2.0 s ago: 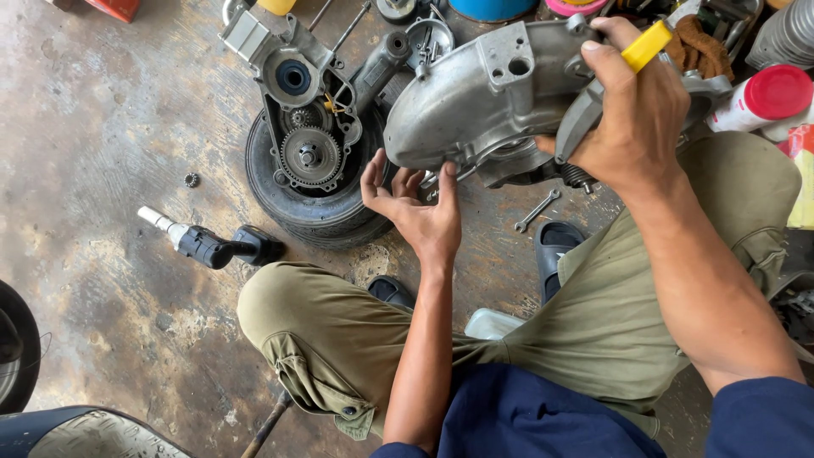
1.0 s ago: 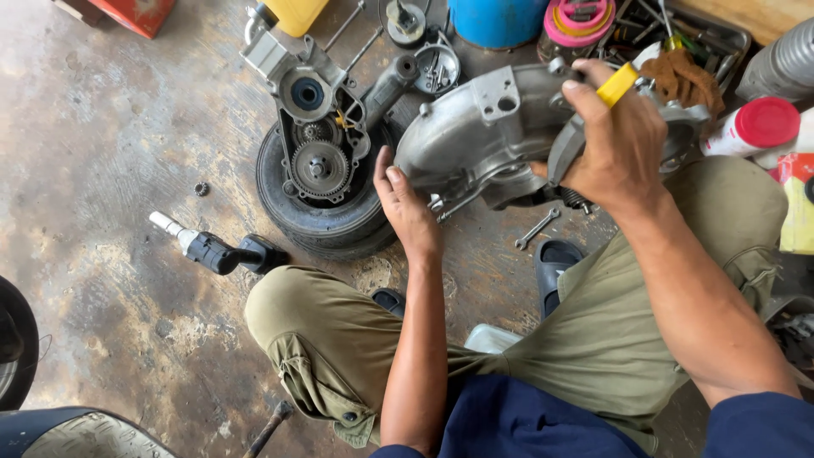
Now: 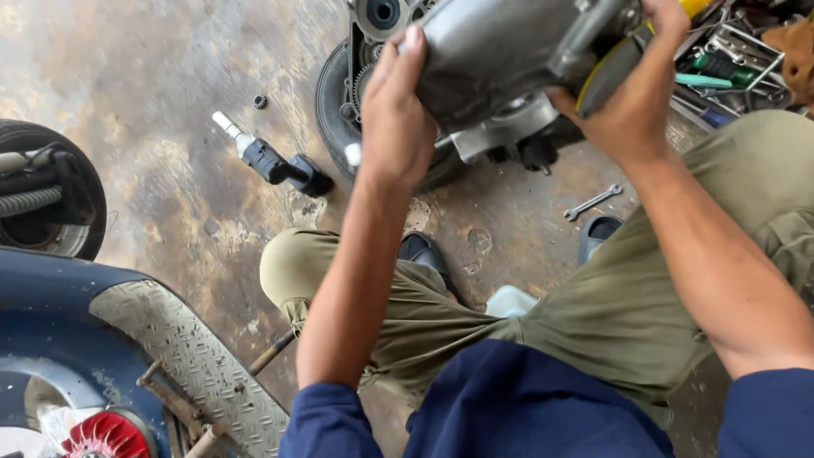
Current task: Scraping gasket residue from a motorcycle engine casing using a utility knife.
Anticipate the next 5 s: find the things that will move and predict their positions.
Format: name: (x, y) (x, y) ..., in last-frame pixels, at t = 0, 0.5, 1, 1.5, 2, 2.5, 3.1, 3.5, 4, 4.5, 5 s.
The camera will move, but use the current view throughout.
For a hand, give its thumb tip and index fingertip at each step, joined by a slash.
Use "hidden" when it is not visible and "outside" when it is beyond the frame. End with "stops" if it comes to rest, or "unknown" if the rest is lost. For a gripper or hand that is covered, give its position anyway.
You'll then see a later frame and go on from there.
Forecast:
silver engine casing half: (515, 64) (436, 93) (421, 119) (427, 125) (424, 135) (414, 129) (420, 116) (420, 123) (418, 122) (428, 110) (435, 99)
yellow utility knife: (617, 66) (513, 94) (481, 128) (506, 134) (502, 170) (502, 162) (505, 139) (505, 141) (505, 141) (514, 134) (549, 110)
left hand: (413, 36)/(448, 19) (373, 80)/(387, 70) (381, 107)/(385, 100) (379, 109)/(378, 103) (372, 108)/(374, 101) (353, 111)/(355, 102) (351, 107)/(349, 98) (355, 119)/(353, 110) (373, 117)/(355, 105) (391, 111)/(368, 99) (381, 99)/(340, 71)
right hand: (539, 79)/(642, 1) (456, 110)/(516, 52) (436, 148)/(484, 94) (466, 152)/(501, 101) (487, 163)/(495, 155) (492, 160)/(492, 154) (494, 133)/(495, 121) (495, 137)/(495, 125) (498, 137)/(499, 126) (505, 131)/(509, 122) (542, 105)/(548, 91)

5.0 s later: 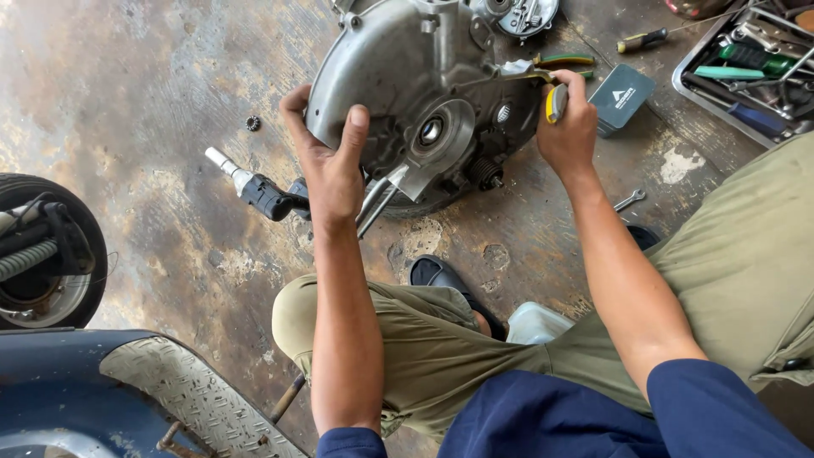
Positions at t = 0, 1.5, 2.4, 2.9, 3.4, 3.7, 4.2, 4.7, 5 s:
silver engine casing half: (426, 102) (612, 156) (575, 154) (566, 149) stops
yellow utility knife: (555, 98) outside outside (737, 265) (690, 247) (683, 241) (678, 243) (674, 241) (667, 244)
left hand: (363, 117)/(316, 88) (457, 98)/(495, 103) (407, 113)/(447, 99) (395, 119)/(439, 104) (402, 130)/(436, 120) (404, 127)/(436, 113) (401, 127)/(437, 110) (399, 128)/(436, 113) (400, 129)/(436, 118)
right hand: (546, 92)/(552, 77) outside outside (682, 230)/(698, 188) (633, 225)/(641, 204) (628, 227)/(635, 204) (626, 233)/(627, 205) (614, 226)/(622, 206) (611, 230)/(619, 210)

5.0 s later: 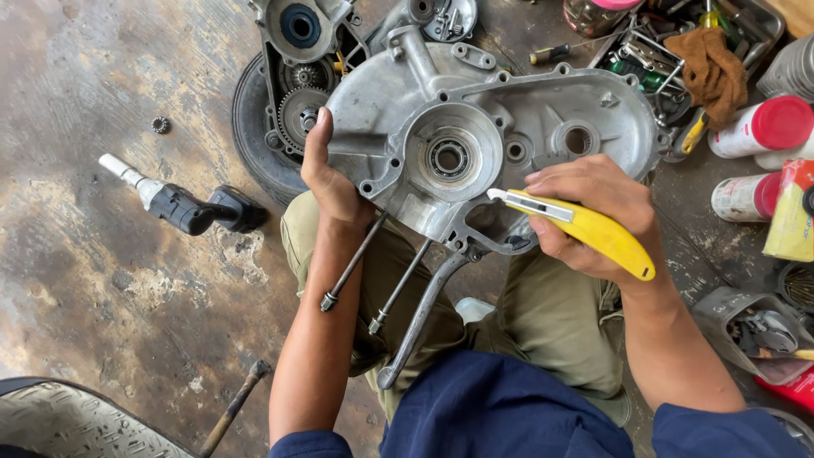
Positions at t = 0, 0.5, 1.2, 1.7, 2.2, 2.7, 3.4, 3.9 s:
yellow utility knife: (577, 224) (621, 221) (472, 251) (465, 252) (468, 253) (466, 252) (477, 238) (495, 217)
left hand: (316, 120)/(356, 109) (313, 126)/(351, 107) (312, 138)/(360, 109) (301, 144)/(343, 102) (305, 147)/(338, 105) (304, 146)/(338, 104) (302, 144)/(338, 103) (308, 140)/(341, 101)
right hand: (530, 215)/(535, 195) (551, 231)/(562, 201) (441, 235)/(451, 214) (429, 239)/(443, 215) (431, 239)/(447, 215) (431, 239)/(444, 217) (440, 235)/(439, 203) (454, 216)/(447, 180)

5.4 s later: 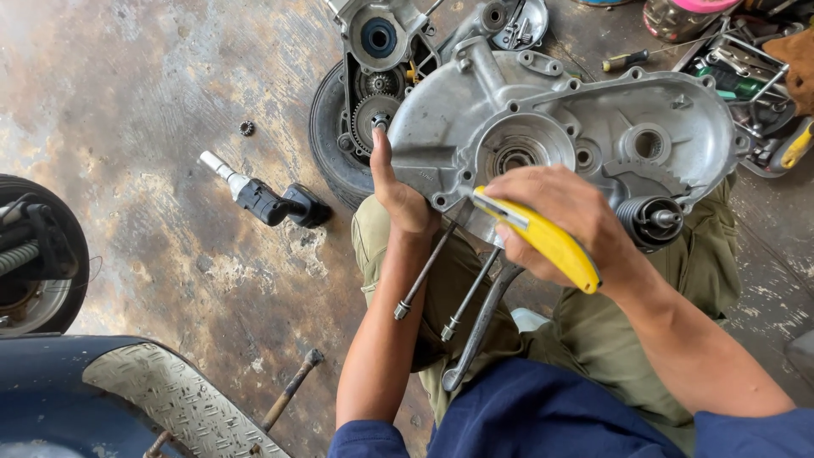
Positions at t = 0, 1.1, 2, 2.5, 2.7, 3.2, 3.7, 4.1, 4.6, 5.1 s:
yellow utility knife: (538, 233) (534, 236) (531, 235) (528, 244) (528, 242) (523, 242) (524, 236) (521, 235) (523, 234) (530, 225)
left hand: (371, 142)/(409, 112) (373, 139)/(407, 110) (369, 140)/(406, 112) (373, 140)/(406, 110) (373, 138)/(407, 109) (370, 136)/(401, 108) (367, 139)/(400, 110) (376, 129)/(385, 106) (369, 137)/(393, 106) (370, 138)/(404, 108)
right hand: (502, 236)/(486, 197) (497, 230)/(487, 195) (492, 227)/(487, 195) (491, 237)/(482, 203) (491, 236)/(483, 200) (483, 237)/(478, 204) (489, 229)/(478, 194) (483, 231)/(475, 197) (485, 229)/(475, 192) (488, 226)/(478, 190)

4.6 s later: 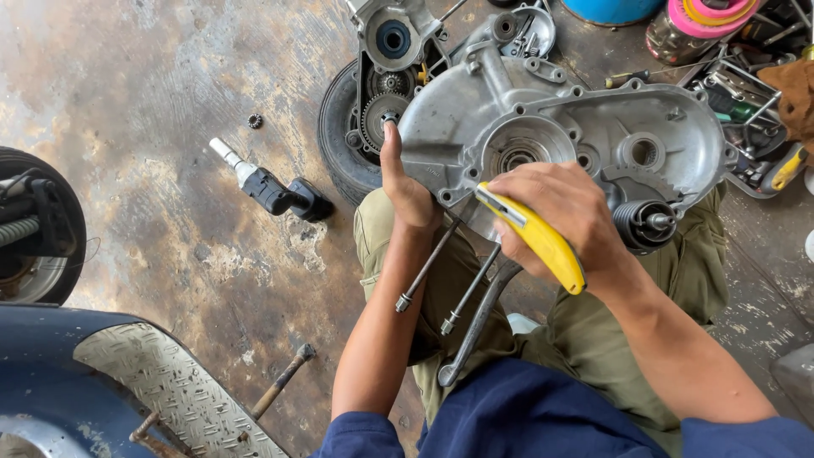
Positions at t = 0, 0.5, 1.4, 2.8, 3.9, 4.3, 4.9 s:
silver engine casing half: (555, 153) (553, 151) (551, 149) (561, 151) (536, 152) (540, 152) (543, 150)
yellow utility knife: (533, 233) (540, 224) (535, 231) (467, 272) (616, 74) (562, 37) (538, 38)
left hand: (385, 133)/(408, 106) (385, 135)/(419, 109) (382, 133)/(421, 106) (416, 156)/(397, 128) (401, 142)/(441, 111) (419, 153)/(466, 129) (434, 150)/(469, 118)
right hand: (496, 226)/(488, 190) (499, 223)/(491, 187) (501, 229)/(485, 194) (442, 260)/(431, 251) (545, 131)/(553, 73) (527, 126)/(488, 74) (514, 136)/(479, 56)

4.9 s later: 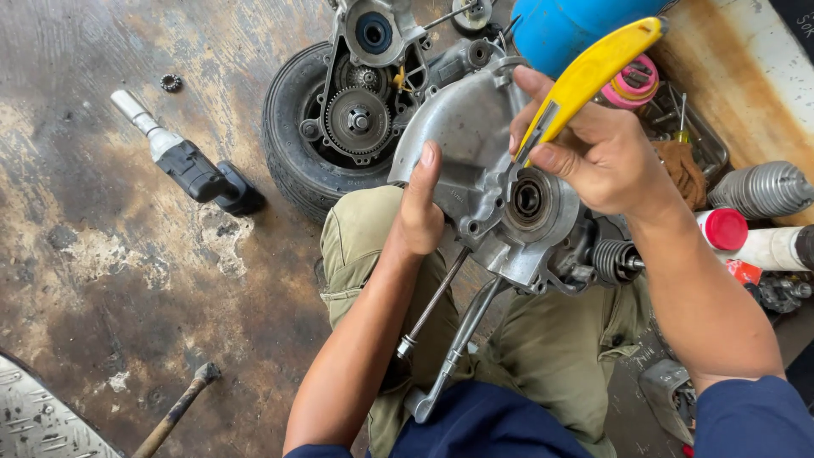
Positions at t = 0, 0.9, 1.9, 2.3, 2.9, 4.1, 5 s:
yellow utility knife: (585, 79) (549, 94) (572, 213) (571, 214) (575, 220) (673, 110) (590, 85)
left hand: (428, 153)/(456, 132) (426, 155)/(450, 133) (437, 154)/(471, 131) (434, 153)/(467, 132) (442, 155)/(474, 130) (441, 158)/(472, 136) (426, 155)/(479, 180)
right hand: (530, 161)/(523, 76) (519, 172)/(499, 113) (522, 193)/(515, 169) (519, 190)/(515, 166) (522, 190)/(528, 174) (586, 151)/(614, 120) (533, 157)/(544, 112)

